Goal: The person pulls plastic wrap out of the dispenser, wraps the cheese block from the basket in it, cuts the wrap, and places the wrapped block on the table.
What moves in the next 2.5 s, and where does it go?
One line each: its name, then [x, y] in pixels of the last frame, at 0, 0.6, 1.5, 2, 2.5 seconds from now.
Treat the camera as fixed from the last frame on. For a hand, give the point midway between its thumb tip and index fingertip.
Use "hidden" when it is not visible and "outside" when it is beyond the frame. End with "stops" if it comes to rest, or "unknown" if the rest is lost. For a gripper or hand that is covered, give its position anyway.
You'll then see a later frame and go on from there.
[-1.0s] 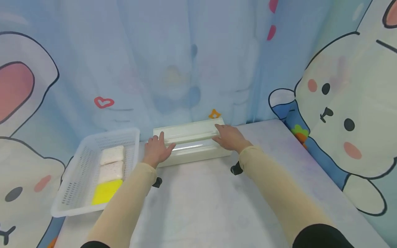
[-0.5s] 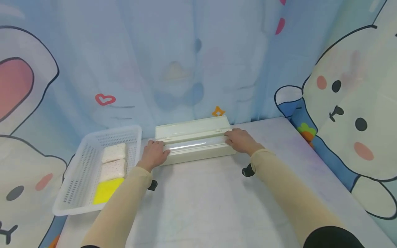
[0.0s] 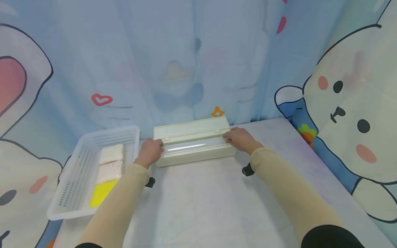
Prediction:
clear plastic wrap sheet: [194, 145] [194, 144] [195, 138] [196, 130] [194, 123]
left hand: [175, 147] [172, 145] [167, 135] [162, 124] [155, 115]
right hand: [236, 139] [236, 135] [242, 122] [248, 109] [253, 98]

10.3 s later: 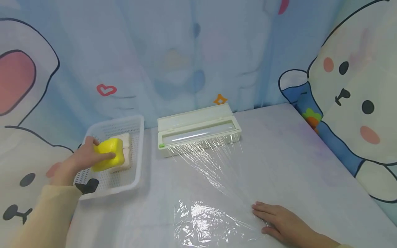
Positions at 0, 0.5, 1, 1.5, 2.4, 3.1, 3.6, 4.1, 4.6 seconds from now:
yellow cheese block: [109, 154] [171, 173] [211, 189] [213, 188] [210, 186] stops
clear plastic wrap sheet: [209, 194] [210, 196] [213, 194] [216, 194] [211, 195] [211, 187] [211, 180] stops
left hand: [122, 151] [181, 169] [219, 183] [224, 181] [193, 241] [189, 213] [189, 183] [190, 182] [194, 187]
right hand: [264, 219] [264, 218] [264, 219] [264, 218] [266, 233] [265, 206] [260, 179] [255, 175] [255, 178]

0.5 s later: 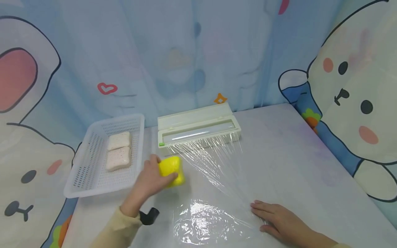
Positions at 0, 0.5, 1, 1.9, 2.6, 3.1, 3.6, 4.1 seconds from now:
yellow cheese block: [171, 171] [210, 187] [212, 187] [209, 185] stops
clear plastic wrap sheet: [209, 194] [213, 193] [215, 193] [211, 193] [210, 186] [210, 179] stops
left hand: [181, 168] [218, 182] [223, 180] [192, 239] [188, 212] [189, 182] [189, 180] [193, 186]
right hand: [263, 217] [262, 217] [263, 217] [265, 231] [263, 205] [259, 178] [255, 174] [254, 177]

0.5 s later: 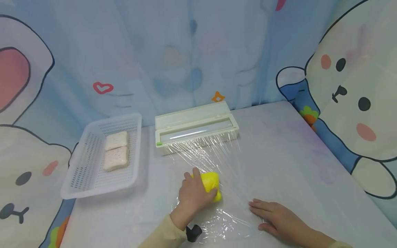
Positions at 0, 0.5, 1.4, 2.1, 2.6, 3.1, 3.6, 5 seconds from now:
clear plastic wrap sheet: [211, 192] [213, 192] [209, 192] [208, 185] [208, 178] [207, 176] stops
left hand: [216, 181] [221, 179] [190, 238] [186, 211] [187, 181] [187, 180] [192, 185] [207, 188]
right hand: [261, 216] [261, 215] [263, 229] [261, 203] [257, 176] [253, 173] [252, 176] [230, 185]

